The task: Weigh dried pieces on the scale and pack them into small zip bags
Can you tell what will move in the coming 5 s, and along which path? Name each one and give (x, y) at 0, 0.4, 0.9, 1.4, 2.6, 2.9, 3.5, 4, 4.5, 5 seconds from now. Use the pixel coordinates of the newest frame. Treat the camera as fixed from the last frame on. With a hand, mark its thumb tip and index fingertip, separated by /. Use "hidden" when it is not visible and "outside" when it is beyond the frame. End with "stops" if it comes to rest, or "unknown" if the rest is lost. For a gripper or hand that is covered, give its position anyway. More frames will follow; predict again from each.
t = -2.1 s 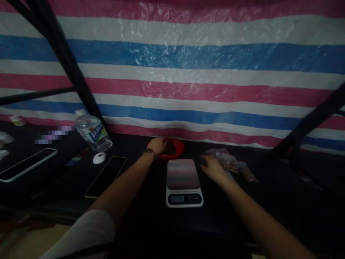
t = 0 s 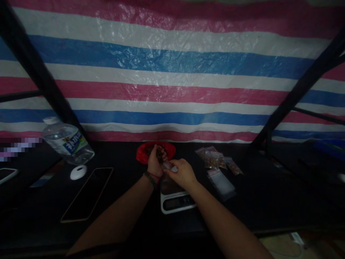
handful of brown dried pieces: (161, 155) (163, 156) (163, 156) (162, 156) (162, 156) (162, 156) (167, 159) (167, 161) stops
left hand: (158, 144)/(160, 150) (160, 145)/(163, 150) (160, 144)/(163, 149) (159, 144)/(161, 147) (158, 145)/(161, 147) (159, 145)/(162, 147) (167, 149)/(167, 150) (165, 147)/(169, 151) (165, 148)/(175, 152) (162, 147)/(174, 151)

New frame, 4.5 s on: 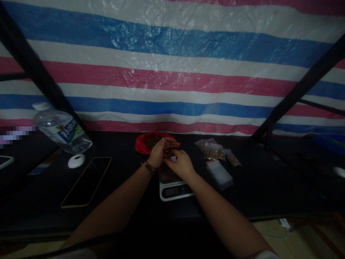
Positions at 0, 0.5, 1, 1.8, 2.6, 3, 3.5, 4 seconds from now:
small clear plastic cup: (171, 156) (171, 157) (172, 157) (173, 154) (180, 151) (178, 161) stops
handful of brown dried pieces: (168, 153) (168, 153) (169, 155) (170, 152) (179, 149) (178, 158) stops
left hand: (164, 138)/(174, 142) (161, 137)/(174, 141) (170, 142)/(179, 144) (156, 134)/(172, 137) (153, 144)/(154, 141) (143, 141)/(141, 139) (152, 146)/(150, 141) (152, 141)/(149, 140)
right hand: (165, 159)/(168, 153) (164, 160)/(169, 153) (166, 160)/(169, 153) (167, 157)/(170, 148) (178, 155)/(178, 145) (177, 166)/(175, 156) (193, 144)/(189, 146) unknown

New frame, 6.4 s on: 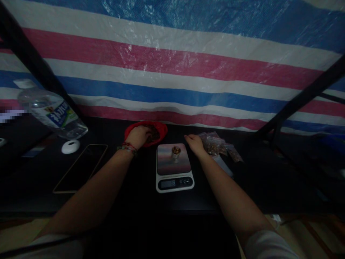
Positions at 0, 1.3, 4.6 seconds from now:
left hand: (150, 133)/(151, 133) (172, 153)/(176, 147) (151, 136)/(149, 135)

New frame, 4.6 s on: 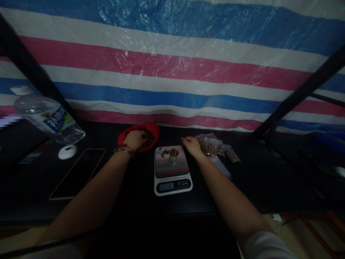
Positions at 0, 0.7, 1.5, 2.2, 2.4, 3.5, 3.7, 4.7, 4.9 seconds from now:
small clear zip bag: hidden hidden hidden hidden hidden hidden hidden (194, 139) (168, 136)
left hand: (149, 139)/(147, 138) (166, 150)/(168, 150) (160, 144)/(166, 141) (165, 139)/(166, 140) (161, 145)/(162, 147) (158, 144)/(161, 140) (158, 138)/(161, 136) (155, 141)/(158, 134) (159, 144)/(161, 133)
right hand: (182, 138)/(184, 145) (182, 138)/(184, 145) (182, 138)/(184, 145) (182, 138)/(183, 145) (182, 138)/(183, 145) (184, 139)/(185, 145) (196, 148)/(199, 151) (200, 142)/(195, 141) (175, 134)/(172, 135)

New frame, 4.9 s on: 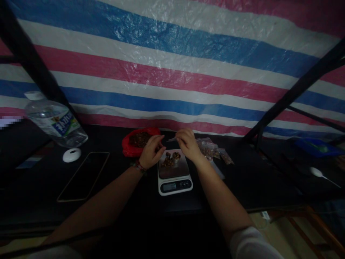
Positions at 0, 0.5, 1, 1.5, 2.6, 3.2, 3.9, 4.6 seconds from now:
small clear plastic cup: (176, 158) hidden hidden hidden hidden (176, 153) (175, 150) (190, 143)
small clear zip bag: (172, 140) (168, 138) (161, 143) (164, 153) (166, 153) (163, 150) (166, 152) (151, 146)
handful of brown dried pieces: (176, 156) hidden hidden hidden hidden (176, 152) (170, 150) (151, 151)
left hand: (164, 147)/(165, 137) (161, 142)/(162, 144) (169, 152)/(168, 154) (168, 153)/(168, 156) (168, 161)/(172, 144) (167, 157)/(166, 144) (171, 158)/(169, 146) (149, 135)/(157, 136)
right hand: (179, 138)/(175, 139) (173, 148)/(172, 145) (169, 154)/(167, 152) (171, 152)/(171, 154) (167, 157)/(165, 150) (178, 158)/(176, 151) (174, 154)/(173, 145) (188, 146)/(188, 138)

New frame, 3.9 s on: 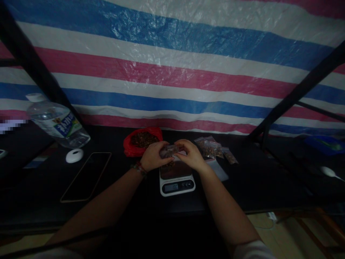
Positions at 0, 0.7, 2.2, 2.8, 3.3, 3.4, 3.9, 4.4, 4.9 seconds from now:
small clear plastic cup: (176, 150) (191, 143) (189, 146) stops
small clear zip bag: (168, 152) (152, 146) (155, 148) (163, 152) (163, 153) (162, 153) (162, 154) (158, 148) (161, 157)
handful of brown dried pieces: (171, 150) (152, 152) hidden hidden hidden hidden hidden hidden hidden
small bunch of brown dried pieces: (171, 164) (171, 164) (169, 160) (168, 152) hidden hidden hidden hidden hidden
left hand: (173, 159)/(170, 145) (150, 135)/(157, 136) (160, 145)/(162, 140) (168, 159)/(169, 147) (169, 158)/(168, 154) (168, 158)/(168, 154) (169, 159)/(171, 151) (165, 155)/(166, 145) (164, 165)/(167, 157)
right hand: (175, 154)/(174, 145) (190, 146)/(190, 137) (171, 159)/(166, 161) (167, 150)/(164, 151) (164, 153)/(165, 152) (164, 153)/(163, 153) (165, 153)/(159, 153) (178, 168)/(175, 157) (173, 162)/(171, 158)

